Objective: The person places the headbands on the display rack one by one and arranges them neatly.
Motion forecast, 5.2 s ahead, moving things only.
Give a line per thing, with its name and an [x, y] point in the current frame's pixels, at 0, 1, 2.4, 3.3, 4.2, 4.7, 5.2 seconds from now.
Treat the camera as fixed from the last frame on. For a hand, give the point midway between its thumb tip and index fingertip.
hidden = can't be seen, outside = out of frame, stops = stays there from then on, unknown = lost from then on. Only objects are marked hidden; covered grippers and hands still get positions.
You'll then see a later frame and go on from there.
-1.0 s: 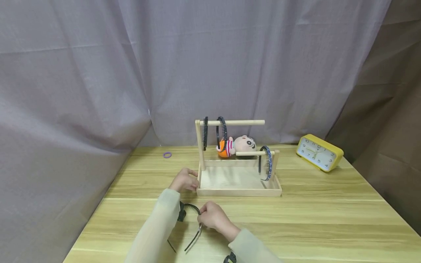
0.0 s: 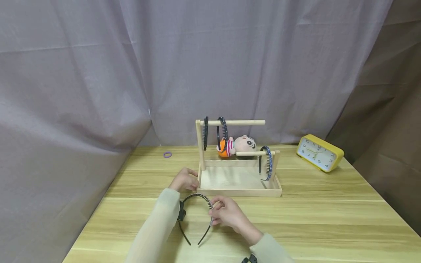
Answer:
black toothed headband: [201, 196] [214, 174] [236, 156] [242, 147] [249, 148] [252, 150] [254, 151]
right hand: [216, 208] [231, 192] [250, 176] [255, 167] [260, 168] stops

